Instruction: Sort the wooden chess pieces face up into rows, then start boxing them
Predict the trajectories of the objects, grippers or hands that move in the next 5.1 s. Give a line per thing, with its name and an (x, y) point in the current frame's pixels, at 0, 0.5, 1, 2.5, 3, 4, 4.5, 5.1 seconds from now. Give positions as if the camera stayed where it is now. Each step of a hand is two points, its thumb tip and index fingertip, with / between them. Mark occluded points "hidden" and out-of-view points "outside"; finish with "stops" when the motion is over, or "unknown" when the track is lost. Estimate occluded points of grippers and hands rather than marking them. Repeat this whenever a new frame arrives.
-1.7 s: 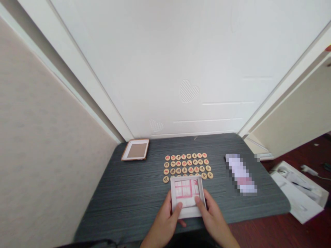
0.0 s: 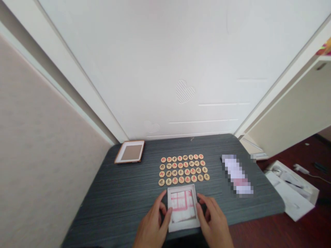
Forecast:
round wooden chess piece, black general: (162, 167) (162, 167) (162, 167) (155, 165) (170, 189) (174, 196) (172, 192) (171, 192)
left hand: (169, 210)/(165, 193) (167, 194)/(168, 193) (166, 196)/(167, 193) (158, 166)/(155, 164) (173, 190)/(172, 188) (167, 201)/(167, 193) stops
right hand: (199, 207)/(197, 196) (210, 182)/(209, 177) (210, 182)/(209, 178) (213, 181)/(210, 178) (213, 182)/(210, 179) (177, 196)/(177, 198) (174, 193)/(173, 196) (175, 198)/(173, 198)

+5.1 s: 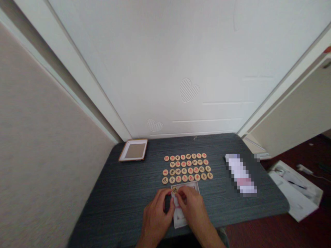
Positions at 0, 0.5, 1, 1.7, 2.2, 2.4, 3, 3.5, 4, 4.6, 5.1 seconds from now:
left hand: (170, 200)/(172, 192) (173, 198)/(175, 190) (176, 195)/(177, 193) (175, 196)/(174, 193) (175, 192)/(172, 199) (175, 191)/(172, 199) (177, 192)/(174, 195) (177, 193)/(175, 195) (172, 172)/(171, 171) (180, 152)/(180, 153) (195, 156)/(194, 154)
right hand: (179, 196)/(176, 196) (193, 198)/(189, 196) (199, 192)/(199, 188) (202, 190)/(201, 189) (202, 189)/(200, 190) stops

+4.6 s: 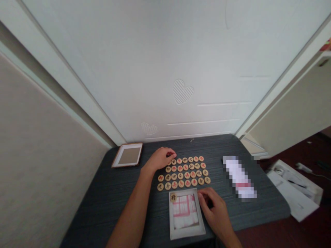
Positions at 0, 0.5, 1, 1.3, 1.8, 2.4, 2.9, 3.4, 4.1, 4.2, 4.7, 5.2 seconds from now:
round wooden chess piece, black advisor: (190, 159) (190, 159) (190, 155) (190, 153) (193, 157) (190, 188) (187, 210) (181, 204) (177, 207) (180, 203) (184, 198) (181, 202)
left hand: (176, 156)/(177, 157) (193, 159)/(191, 157) (191, 156)/(190, 154) (191, 155)/(191, 153) (194, 159)/(194, 155) (191, 184)/(193, 180) (186, 213)/(187, 208) (169, 204)/(168, 199) (169, 210)/(171, 201) (169, 211)/(173, 201) (173, 203)/(173, 193) (170, 204)/(171, 193)
right hand: (201, 196)/(198, 198) (200, 196)/(198, 199) (201, 196)/(198, 199) (201, 196)/(198, 199) (201, 197)/(198, 198) (207, 196)/(203, 191) (191, 212)/(189, 203) (184, 206)/(180, 202) (179, 206)/(176, 205) (183, 203)/(180, 202) (187, 199)/(185, 197) (183, 202)/(180, 200)

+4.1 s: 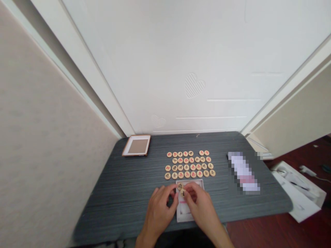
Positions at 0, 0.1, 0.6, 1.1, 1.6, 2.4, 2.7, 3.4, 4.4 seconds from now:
round wooden chess piece, black advisor: (184, 193) (187, 190) (190, 186) (188, 189) (182, 195) stops
left hand: (176, 196)/(178, 188) (176, 197)/(180, 188) (179, 190)/(179, 181) (177, 191)/(177, 181) (177, 194)/(180, 190) (177, 195)/(180, 189) (176, 194)/(181, 189) (176, 194)/(181, 189) (180, 198)/(182, 191)
right hand: (186, 192)/(183, 192) (190, 190)/(187, 189) (193, 186)/(191, 186) (189, 190)/(187, 188) (184, 194)/(183, 194) (183, 199)/(181, 196) (183, 201)/(180, 199) (181, 199)/(180, 198) (207, 187)/(204, 182)

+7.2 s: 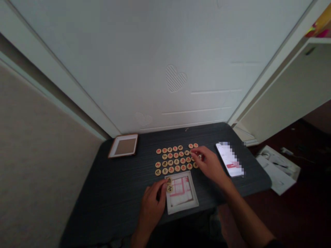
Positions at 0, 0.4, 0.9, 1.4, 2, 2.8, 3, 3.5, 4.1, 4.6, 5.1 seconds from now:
round wooden chess piece, black character: (180, 147) (180, 147) (180, 146) (174, 145) (169, 148) (171, 150) (172, 150) (171, 150) (171, 149) (171, 149) (177, 151)
left hand: (165, 187)/(167, 182) (164, 188)/(166, 183) (161, 185)/(164, 181) (172, 146)/(173, 143) (170, 148)/(174, 150) (171, 153)/(171, 154) (171, 154)/(170, 154) (170, 152)/(170, 150) (171, 153)/(170, 149) (169, 151)/(171, 150) (161, 163)/(164, 165)
right hand: (194, 155)/(191, 152) (180, 148)/(179, 146) (180, 146)/(179, 146) (175, 149)/(171, 142) (172, 152)/(167, 146) (174, 150)/(170, 148) (175, 150)/(171, 148) (173, 152)/(171, 148) (175, 153)/(171, 149) (175, 153)/(170, 148) (179, 153)/(174, 151)

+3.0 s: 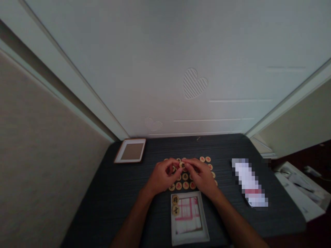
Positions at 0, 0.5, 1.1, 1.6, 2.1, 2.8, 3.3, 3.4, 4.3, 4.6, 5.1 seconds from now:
round wooden chess piece, black character: (183, 165) (182, 164) (182, 164) (182, 165) (189, 171) (179, 225) stops
left hand: (182, 170)/(180, 168) (180, 168)/(181, 164) (182, 169)/(181, 163) (180, 166)/(182, 164) (170, 182)/(173, 184) (171, 223)/(175, 222) (171, 222)/(175, 221) (171, 222)/(175, 221) (173, 225)/(179, 219) (173, 226)/(181, 220) (173, 225)/(178, 222)
right hand: (187, 166)/(182, 162) (185, 169)/(183, 163) (186, 170)/(183, 165) (186, 169)/(181, 163) (192, 171)/(187, 169) (182, 224)/(177, 222) (180, 223)/(178, 225) (181, 223)/(178, 225) (194, 221)/(189, 218) (187, 224)/(179, 223) (188, 221)/(180, 222)

